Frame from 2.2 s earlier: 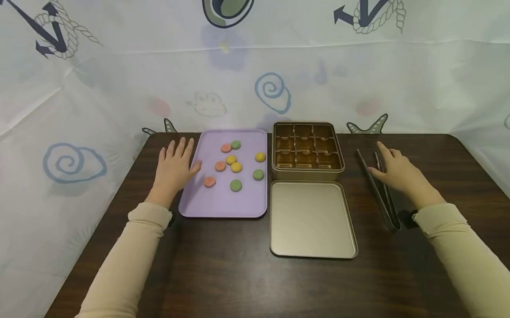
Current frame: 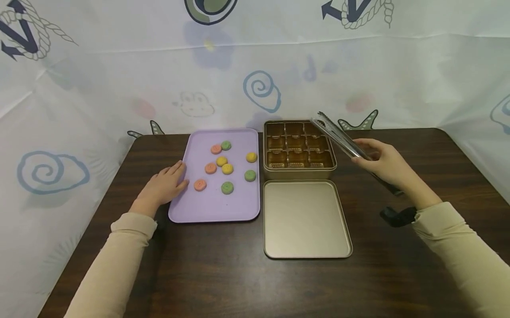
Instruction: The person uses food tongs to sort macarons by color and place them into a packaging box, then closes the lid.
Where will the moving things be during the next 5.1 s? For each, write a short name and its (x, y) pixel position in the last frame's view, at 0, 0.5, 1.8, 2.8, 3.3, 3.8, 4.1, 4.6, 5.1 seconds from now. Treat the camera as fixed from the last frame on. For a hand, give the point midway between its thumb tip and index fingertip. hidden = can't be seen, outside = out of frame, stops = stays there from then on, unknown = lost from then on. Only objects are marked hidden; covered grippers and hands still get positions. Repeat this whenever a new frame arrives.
metal food tongs: (355, 152) (319, 163) (271, 192) (271, 181) (295, 151) (310, 142) stops
green macaron: (227, 187) (227, 187) (227, 187) (229, 173) (251, 133) (273, 126) (276, 128) (275, 136) (275, 136)
right hand: (346, 149) (314, 163) (266, 193) (268, 183) (291, 154) (306, 144) stops

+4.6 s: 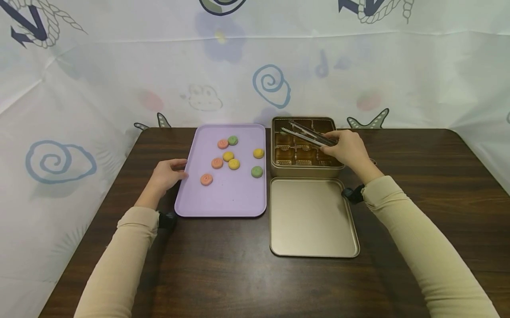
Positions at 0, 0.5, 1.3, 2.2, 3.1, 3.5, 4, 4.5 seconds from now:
metal food tongs: (324, 141) (323, 141) (309, 161) (299, 181) (294, 181) stops
right hand: (316, 142) (317, 141) (304, 162) (292, 180) (287, 182) stops

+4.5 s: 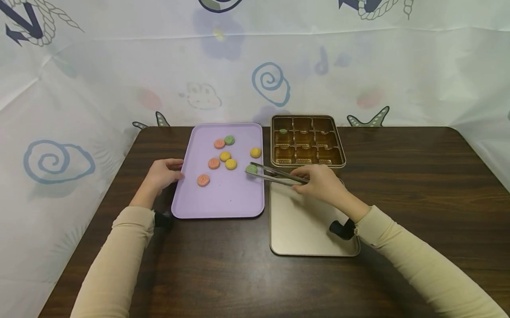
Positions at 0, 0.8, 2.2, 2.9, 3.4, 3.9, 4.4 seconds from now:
metal food tongs: (293, 178) (321, 153) (322, 147) (284, 139) (274, 140) (269, 143) (267, 143)
green macaron: (252, 170) (278, 135) (281, 146) stops
right hand: (286, 180) (310, 154) (313, 147) (278, 140) (268, 143) (260, 144) (256, 143)

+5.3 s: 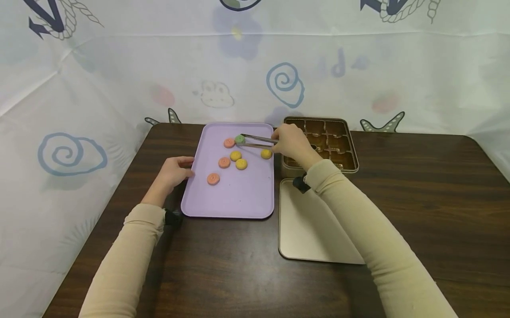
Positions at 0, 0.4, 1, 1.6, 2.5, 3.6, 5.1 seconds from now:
metal food tongs: (277, 144) (283, 138) (308, 136) (337, 156) (353, 170) (342, 166) (274, 148)
green macaron: (240, 140) (242, 129) (263, 122) (286, 140) (301, 156) (296, 164) (296, 164)
right hand: (265, 144) (272, 139) (303, 137) (330, 156) (346, 171) (338, 167) (266, 148)

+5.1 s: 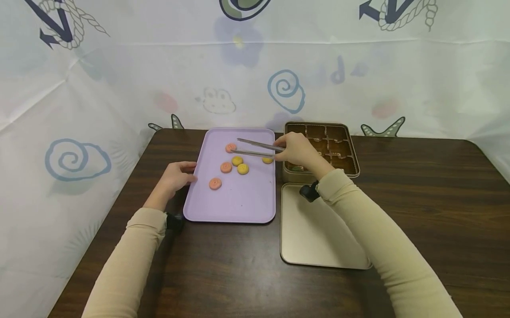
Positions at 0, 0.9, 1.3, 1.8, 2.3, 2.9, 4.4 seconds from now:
metal food tongs: (275, 152) (268, 153) (268, 154) (269, 152) (280, 144) (321, 138) (357, 149)
pink macaron: (231, 148) (231, 148) (231, 148) (231, 144) (240, 131) (277, 119) (314, 142)
right hand: (267, 152) (257, 154) (256, 155) (259, 153) (273, 144) (316, 138) (352, 151)

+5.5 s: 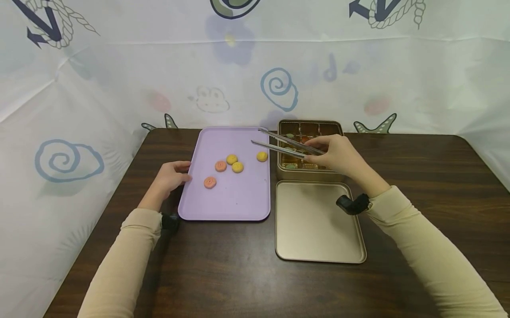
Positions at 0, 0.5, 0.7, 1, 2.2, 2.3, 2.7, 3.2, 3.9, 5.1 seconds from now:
metal food tongs: (303, 151) (269, 165) (265, 170) (263, 172) (260, 174) (260, 174) (262, 171) (286, 157) (345, 157) (350, 161)
pink macaron: (221, 166) (221, 166) (221, 166) (221, 166) (220, 165) (220, 165) (221, 159) (241, 141) (299, 135) (310, 151)
right hand: (299, 152) (266, 166) (260, 170) (257, 173) (251, 174) (251, 174) (254, 171) (280, 159) (338, 156) (342, 160)

